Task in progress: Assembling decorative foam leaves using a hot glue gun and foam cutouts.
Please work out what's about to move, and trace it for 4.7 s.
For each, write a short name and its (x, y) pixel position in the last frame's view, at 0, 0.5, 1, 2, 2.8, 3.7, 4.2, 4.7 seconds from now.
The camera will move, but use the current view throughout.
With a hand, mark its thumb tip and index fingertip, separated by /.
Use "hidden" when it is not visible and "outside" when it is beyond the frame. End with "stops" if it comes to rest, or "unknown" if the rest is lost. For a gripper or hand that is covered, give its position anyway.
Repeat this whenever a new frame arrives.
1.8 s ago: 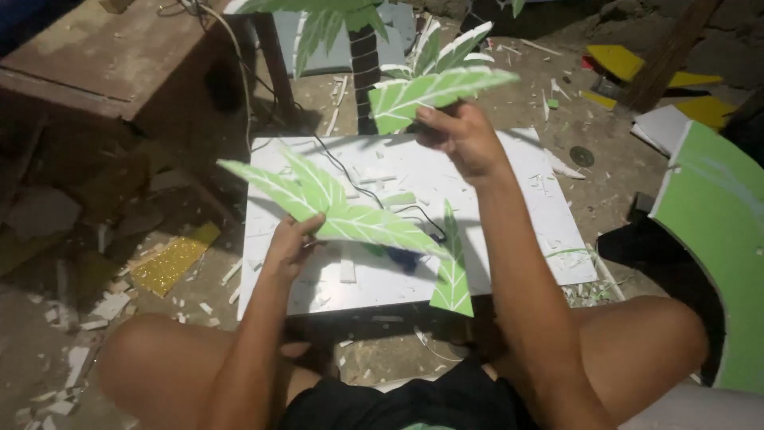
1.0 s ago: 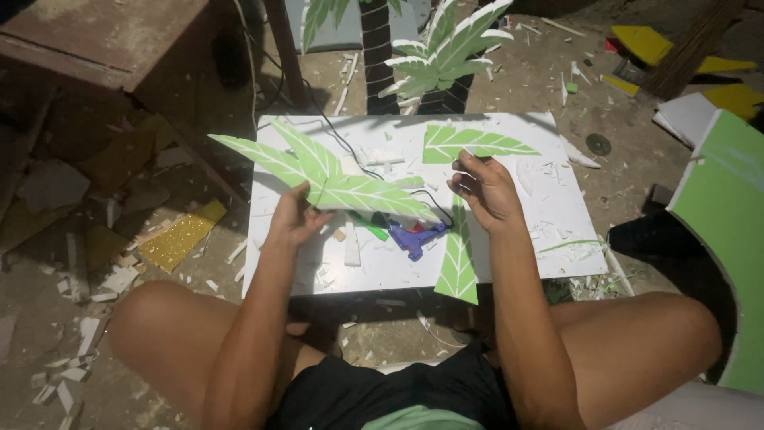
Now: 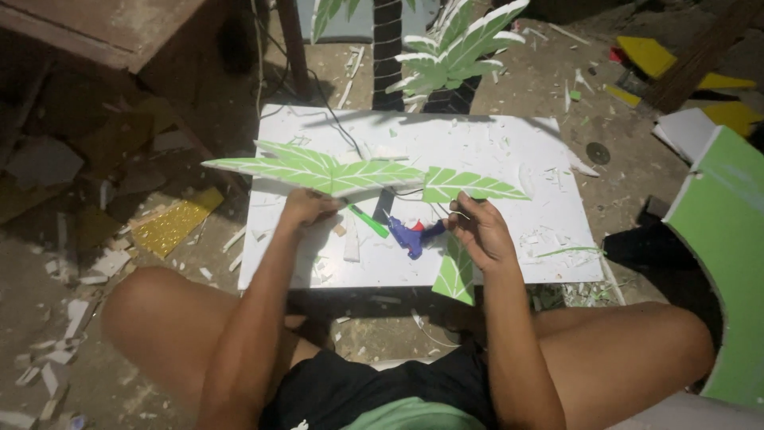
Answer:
short green foam leaf: (468, 186) (453, 200) (413, 196) (350, 173) stops
green-handled craft knife: (368, 221) (368, 221) (368, 219) (368, 217) (385, 178) (359, 177) stops
left hand: (347, 211)/(332, 204) (331, 213)/(333, 220) (389, 199)/(391, 207) (336, 169)/(331, 156) (337, 173)/(334, 158) (344, 168)/(336, 156) stops
right hand: (463, 195)/(463, 203) (448, 210)/(448, 215) (392, 204)/(390, 208) (377, 230)/(382, 227) (400, 194)/(390, 204) (363, 186)/(369, 178) (361, 181)/(367, 175) (363, 189)/(369, 193)

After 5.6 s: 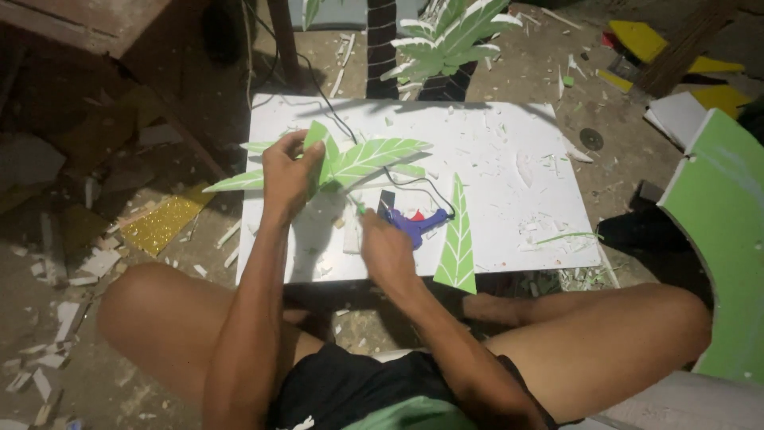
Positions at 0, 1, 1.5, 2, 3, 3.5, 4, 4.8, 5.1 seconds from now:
green foam three-leaf cluster: (333, 167) (322, 166) (311, 161) (324, 141) (303, 133) (309, 133) (303, 129) (294, 129) (292, 131)
short green foam leaf: (319, 149) (423, 171) (452, 111) (433, 57) (394, 55) (395, 54) (392, 55) (382, 49) (372, 46)
green-handled craft knife: (359, 209) (398, 253) stops
left hand: (317, 144)/(312, 132) (320, 181)/(318, 193) (314, 171)/(308, 176) (331, 159)/(314, 136) (324, 152)/(309, 118) (328, 151)/(316, 120) (323, 150)/(300, 109) stops
right hand: (366, 222)/(368, 225) (441, 173)/(432, 182) (468, 121)/(474, 117) (432, 73)/(433, 60) (398, 70)/(399, 59) (396, 81)/(398, 71) (380, 88)/(378, 70) (378, 82)/(372, 65) (367, 77)/(365, 60)

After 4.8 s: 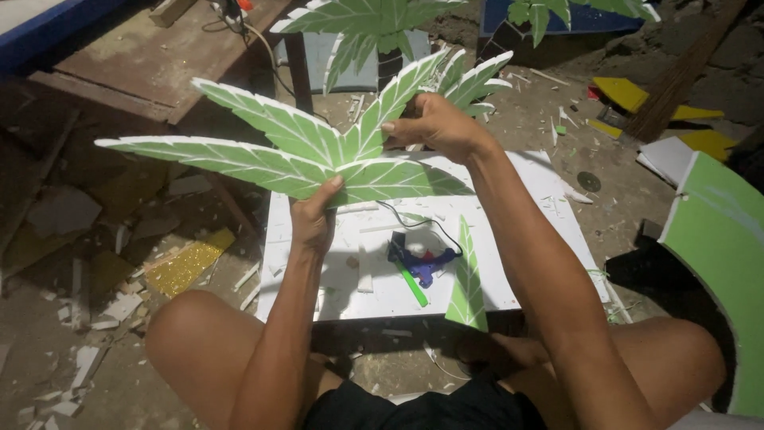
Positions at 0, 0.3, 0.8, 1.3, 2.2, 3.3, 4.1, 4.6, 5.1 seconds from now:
short green foam leaf: (392, 104) (383, 102) (379, 105) (381, 109) (377, 108) (363, 100) (361, 129) (363, 124) (366, 119)
long tapered green foam leaf: (467, 283) (467, 283) (467, 283) (467, 283) (467, 283) (467, 283) (390, 82) (345, 99) (340, 99)
left hand: (336, 185)/(314, 151) (340, 185)/(319, 151) (337, 187)/(314, 158) (337, 187)/(321, 161) (340, 185)/(326, 164) (326, 176)/(306, 151) (351, 190)/(350, 175) (342, 188)/(334, 171) (340, 188)/(330, 169)
right hand: (389, 129)/(383, 116) (380, 126)/(377, 112) (376, 128)/(376, 120) (376, 136)/(375, 126) (381, 138)/(375, 132) (465, 288)/(485, 277) (401, 108)/(395, 80) (358, 113)/(357, 94) (351, 109)/(355, 90)

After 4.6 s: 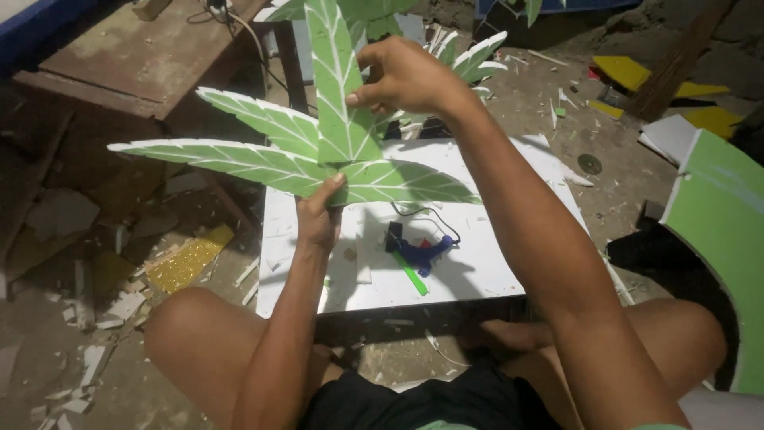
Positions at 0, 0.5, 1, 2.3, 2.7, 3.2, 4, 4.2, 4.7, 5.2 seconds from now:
green foam three-leaf cluster: (314, 171) (310, 169) (306, 166) (354, 169) (351, 167) (351, 168) (348, 169) (346, 173) (343, 216) (355, 237)
short green foam leaf: (359, 114) (361, 109) (364, 104) (445, 114) (455, 113) (420, 119) (418, 117) (430, 110) (463, 113) (450, 135)
long tapered green foam leaf: (338, 90) (333, 89) (559, 138) (513, 231) stops
left hand: (339, 181)/(330, 164) (337, 181)/(326, 162) (328, 176)/(307, 150) (365, 185)/(350, 170) (362, 182)/(346, 167) (366, 181)/(352, 166) (366, 182)/(351, 165) (358, 185)/(346, 172) (345, 213)/(326, 214) (331, 194)/(305, 186)
right hand: (352, 103)/(350, 84) (345, 99)/(348, 79) (551, 128)/(554, 120) (436, 136)/(437, 128) (440, 133)/(441, 124) (407, 144)/(405, 132) (407, 144)/(407, 134) (415, 134)/(416, 125) (459, 127)/(454, 124) (443, 147)/(438, 146)

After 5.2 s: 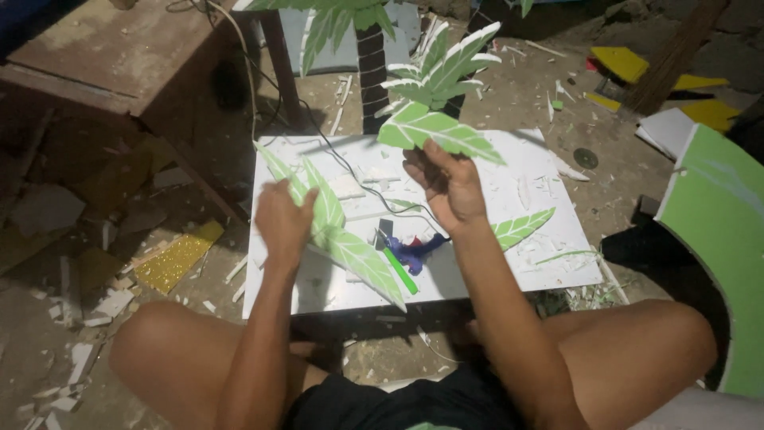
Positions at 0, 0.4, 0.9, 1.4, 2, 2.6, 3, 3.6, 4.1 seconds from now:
short green foam leaf: (437, 131) (332, 172) (339, 199) (325, 188) (336, 188) (335, 190) (331, 190) stops
green-handled craft knife: (400, 270) (400, 270) (395, 256) (442, 252) (368, 195) (347, 190) (351, 192) (350, 187) (359, 200)
left hand: (316, 193)/(289, 184) (303, 158)/(301, 155) (334, 171)/(321, 156) (315, 171)/(304, 153) (332, 179)/(322, 161) (334, 180)/(322, 161) (329, 179)/(318, 160) (332, 178)/(321, 159) (326, 175)/(314, 156)
right hand: (430, 144)/(426, 143) (401, 219)/(404, 211) (403, 272)/(416, 260) (461, 266)/(464, 261) (373, 205)/(377, 188) (358, 207)/(364, 184) (360, 208)/(363, 188) (357, 202)/(362, 188) (367, 227)/(367, 202)

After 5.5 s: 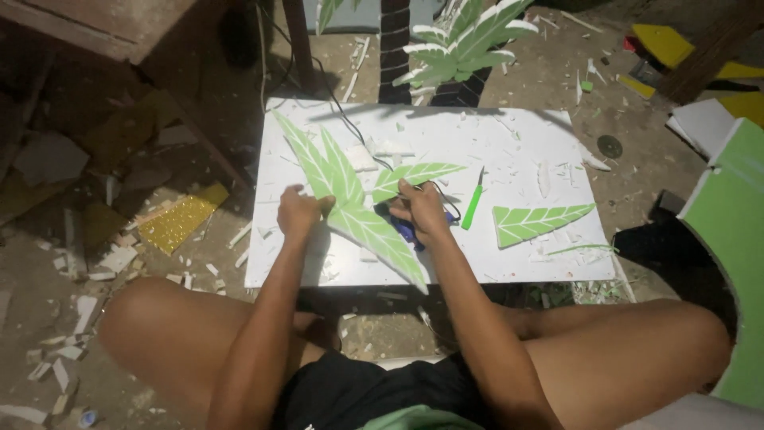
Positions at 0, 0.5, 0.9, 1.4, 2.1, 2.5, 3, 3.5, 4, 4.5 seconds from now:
green foam three-leaf cluster: (343, 205) (324, 152) (334, 143) (333, 148) (328, 147) (321, 149) (318, 156) (314, 163) (305, 157) (310, 158)
short green foam leaf: (411, 178) (456, 119) (455, 103) (433, 113) (427, 104) (417, 102) (419, 110) (427, 123) (436, 112) (453, 143)
left hand: (329, 204)/(302, 189) (319, 172)/(289, 141) (318, 150)/(316, 135) (335, 160)/(327, 143) (337, 164)/(325, 140) (329, 175)/(316, 141) (328, 182)/(317, 143) (317, 192)/(306, 152) (301, 186)/(301, 153) (300, 170)/(304, 141)
right hand: (401, 181)/(409, 181) (442, 131)/(444, 122) (424, 128)/(438, 113) (415, 133)/(420, 119) (407, 133)/(407, 117) (398, 133)/(398, 117) (397, 145)/(400, 124) (406, 160)/(407, 134) (424, 124)/(430, 122) (445, 149)/(457, 155)

